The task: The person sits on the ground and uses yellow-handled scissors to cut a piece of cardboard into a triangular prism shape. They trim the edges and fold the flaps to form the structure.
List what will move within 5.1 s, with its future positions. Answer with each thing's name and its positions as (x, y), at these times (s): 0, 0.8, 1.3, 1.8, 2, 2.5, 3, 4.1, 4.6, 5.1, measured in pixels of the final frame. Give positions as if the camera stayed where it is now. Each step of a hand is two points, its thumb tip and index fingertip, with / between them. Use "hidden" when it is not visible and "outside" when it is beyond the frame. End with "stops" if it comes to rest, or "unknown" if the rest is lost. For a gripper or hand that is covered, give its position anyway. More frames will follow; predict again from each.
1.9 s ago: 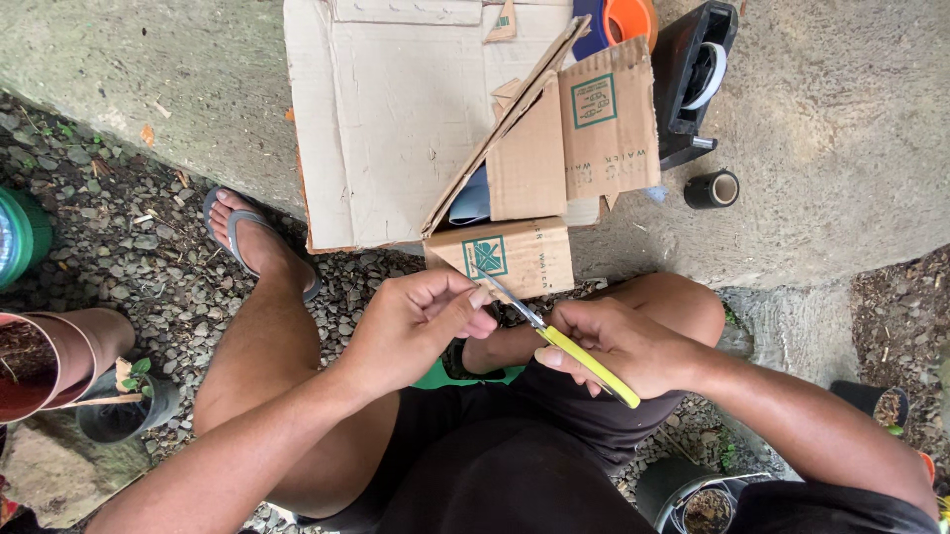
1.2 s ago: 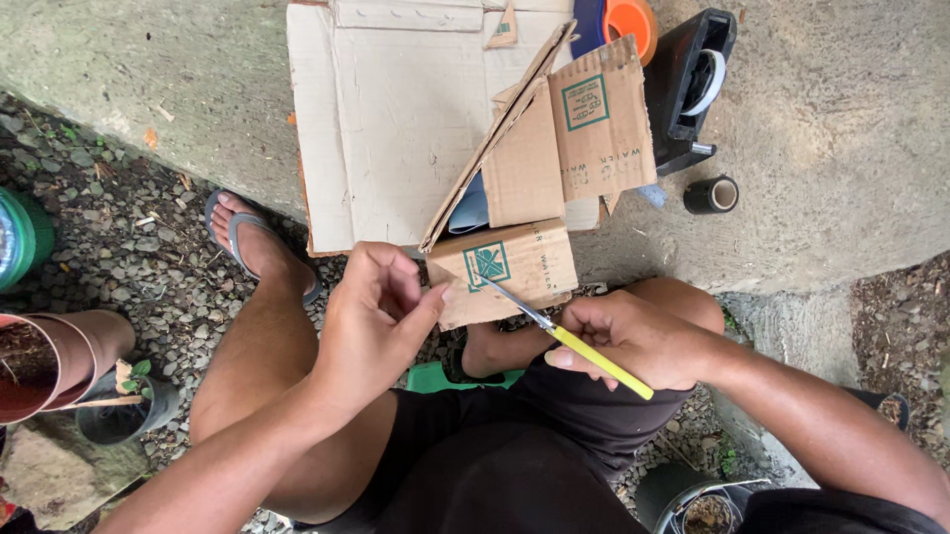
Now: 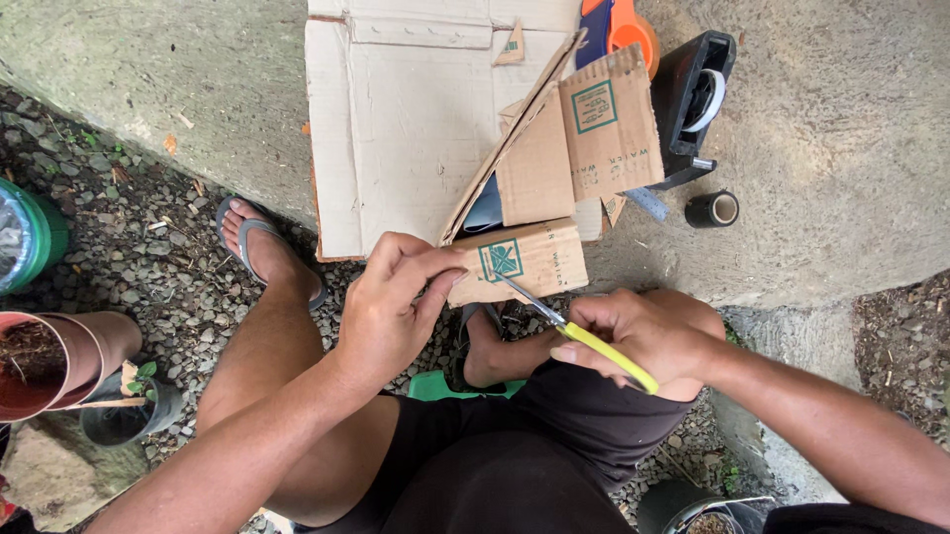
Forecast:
yellow-handled scissors: (579, 334) (534, 359) (618, 415) (606, 344) (586, 335) (575, 329) (566, 319) (584, 324) (565, 309) (574, 314)
folded brown cardboard prism: (534, 175) (537, 183) (541, 187) (542, 188) (546, 190) (543, 188) (543, 189) (554, 201) stops
left hand: (454, 278)/(455, 257) (488, 307)/(494, 306) (484, 310)/(490, 309) (487, 313)/(494, 310) (493, 317)/(499, 312) (484, 314)/(493, 309) (488, 316)/(496, 311) (492, 327)/(496, 322) (489, 326)/(491, 324) (482, 324)/(479, 322)
right hand: (558, 355)/(578, 358) (513, 381)/(546, 362) (620, 453)/(622, 440) (588, 356)/(598, 374) (568, 353)/(590, 362) (557, 349)/(585, 363) (541, 333)/(576, 357) (563, 328)/(598, 365) (541, 326)/(563, 347) (557, 311)/(588, 348)

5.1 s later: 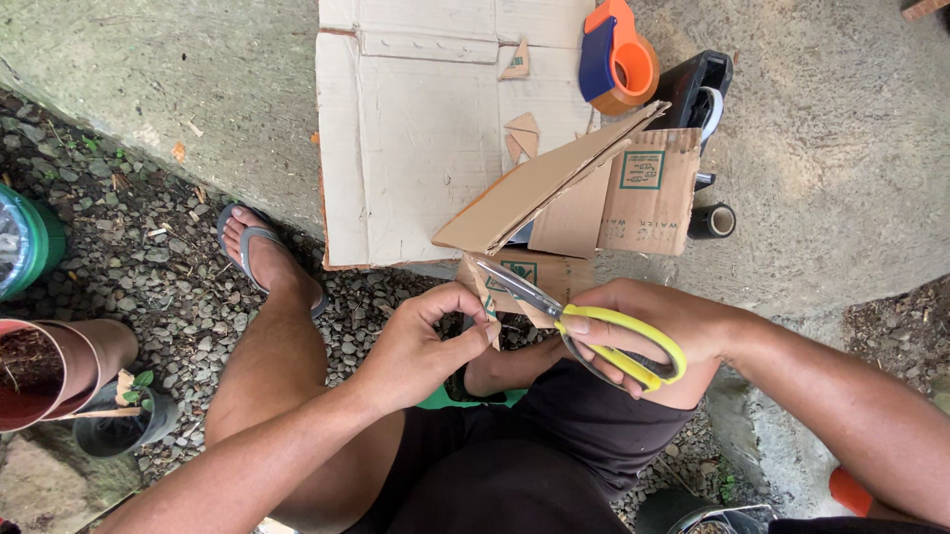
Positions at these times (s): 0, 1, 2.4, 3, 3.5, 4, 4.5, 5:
yellow-handled scissors: (582, 323) (565, 338) (562, 346) (552, 369) (584, 318) (657, 299) stops
folded brown cardboard prism: (561, 211) (558, 210) (572, 230) (566, 211) (555, 205) (556, 210) (537, 213) (534, 211)
thin cardboard offcut strip: (488, 307) (354, 45) stops
left hand: (491, 332)/(487, 330) (456, 288)/(427, 209) (477, 293)/(474, 253) (468, 293)/(470, 254) (453, 255)/(450, 242) (448, 260)/(441, 231) (446, 254)/(437, 226) (446, 262)/(470, 224)
right hand: (567, 320)/(595, 357) (556, 314)/(571, 367) (542, 325)/(548, 372) (526, 389)/(559, 354) (561, 297)/(580, 279) (564, 357)/(601, 341) (556, 217)/(558, 187) (558, 210)/(554, 194)

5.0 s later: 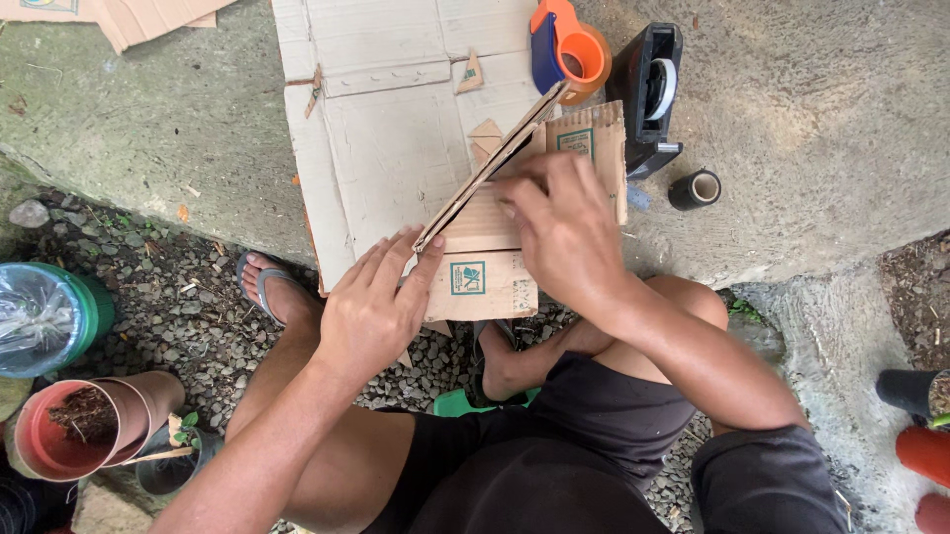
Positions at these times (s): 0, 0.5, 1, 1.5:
left hand: (422, 273)/(434, 234) (422, 276)/(432, 236) (412, 292)/(432, 248) (408, 291)/(427, 242)
right hand: (519, 207)/(509, 192) (497, 271)/(480, 229) (492, 290)/(474, 238) (487, 308)/(474, 236)

